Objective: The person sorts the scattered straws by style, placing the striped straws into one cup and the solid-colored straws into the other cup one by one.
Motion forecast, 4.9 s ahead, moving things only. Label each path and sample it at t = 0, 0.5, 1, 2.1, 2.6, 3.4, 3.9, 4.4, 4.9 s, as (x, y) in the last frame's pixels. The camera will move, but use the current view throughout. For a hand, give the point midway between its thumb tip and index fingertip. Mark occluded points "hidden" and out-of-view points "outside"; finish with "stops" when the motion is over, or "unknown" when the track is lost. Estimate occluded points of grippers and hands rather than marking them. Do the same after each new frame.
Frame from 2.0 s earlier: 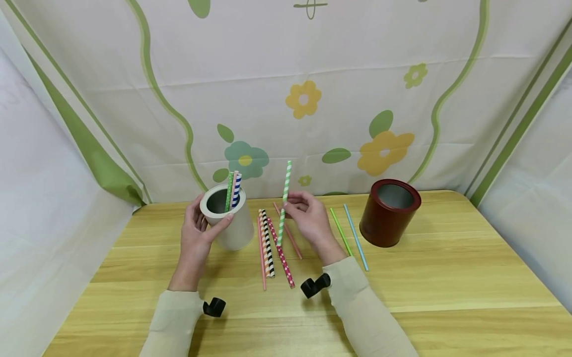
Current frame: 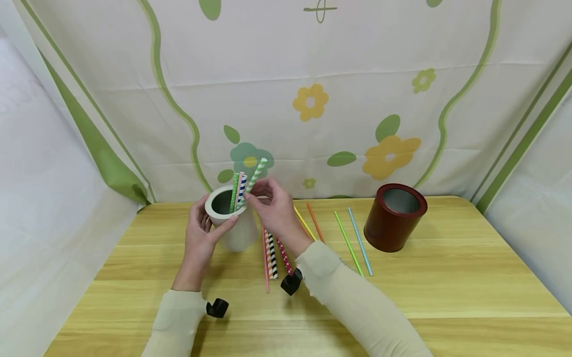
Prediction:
green and white striped straw: (252, 182) (248, 185) (246, 187) (242, 197) stops
right hand: (246, 190) (242, 194) (240, 195) (242, 197) (267, 208) (276, 233) stops

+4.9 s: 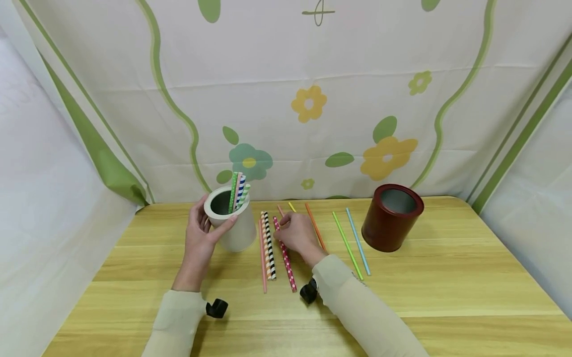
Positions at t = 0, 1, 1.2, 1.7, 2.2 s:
red straw with white dots: (285, 255) (287, 237) (282, 227) (281, 188) (275, 178)
right hand: (276, 232) (280, 213) (280, 204) (291, 176) (289, 168)

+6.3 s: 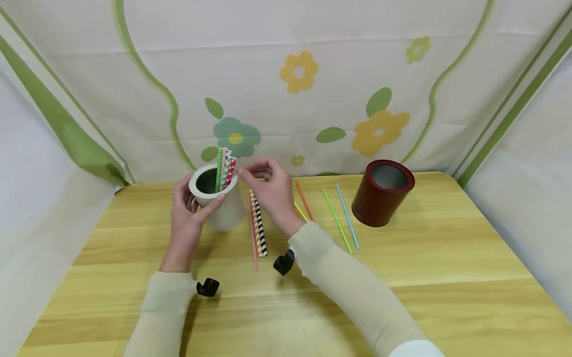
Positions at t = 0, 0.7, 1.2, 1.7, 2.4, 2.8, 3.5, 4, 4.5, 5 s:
black and white striped straw: (261, 224) (260, 223) (261, 224) (265, 227) (266, 224) (264, 215) (265, 183) (264, 161) (259, 154) (242, 164)
right hand: (242, 169) (257, 205) (258, 210) (259, 217) (260, 211) (259, 196) (267, 169) (270, 149) (269, 143) (245, 162)

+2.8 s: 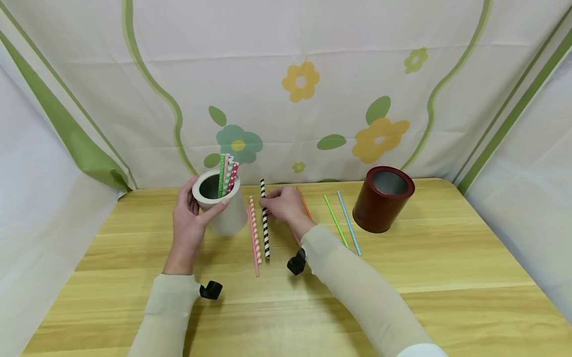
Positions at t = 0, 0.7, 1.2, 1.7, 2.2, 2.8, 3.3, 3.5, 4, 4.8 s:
black and white striped straw: (265, 220) (267, 188) (266, 167) (261, 160) (245, 169) (237, 173) (231, 181) stops
right hand: (261, 201) (269, 174) (273, 155) (271, 149) (247, 168) (235, 177) (234, 178) (242, 177) (254, 196) (254, 213)

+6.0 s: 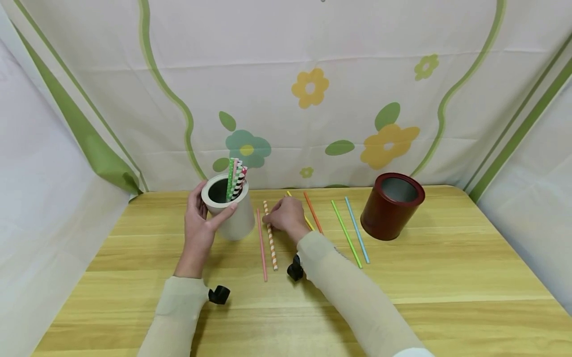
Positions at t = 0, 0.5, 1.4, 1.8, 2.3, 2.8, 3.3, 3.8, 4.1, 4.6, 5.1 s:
orange and white striped straw: (271, 235) (272, 235) (273, 218) (280, 206) (286, 193) (287, 178) (276, 167) (257, 172) (250, 176) (246, 176) (241, 187)
right hand: (265, 220) (265, 219) (277, 200) (288, 191) (297, 183) (300, 169) (288, 158) (260, 168) (249, 177) (243, 182) (244, 184)

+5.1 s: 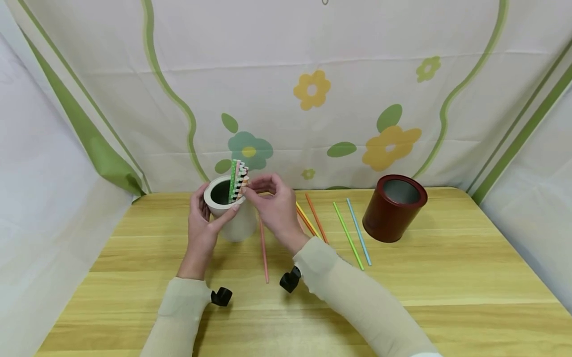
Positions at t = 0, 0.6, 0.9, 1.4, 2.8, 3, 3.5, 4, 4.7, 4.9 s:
solid pink straw: (265, 248) (265, 248) (265, 248) (265, 248) (268, 246) (269, 245) (275, 244) (276, 242) (294, 228) (299, 224)
left hand: (219, 195) (219, 195) (219, 195) (220, 194) (267, 246) (267, 245) (273, 243) (274, 239) (292, 221) (300, 214)
right hand: (246, 185) (338, 169) (401, 173) (412, 190) stops

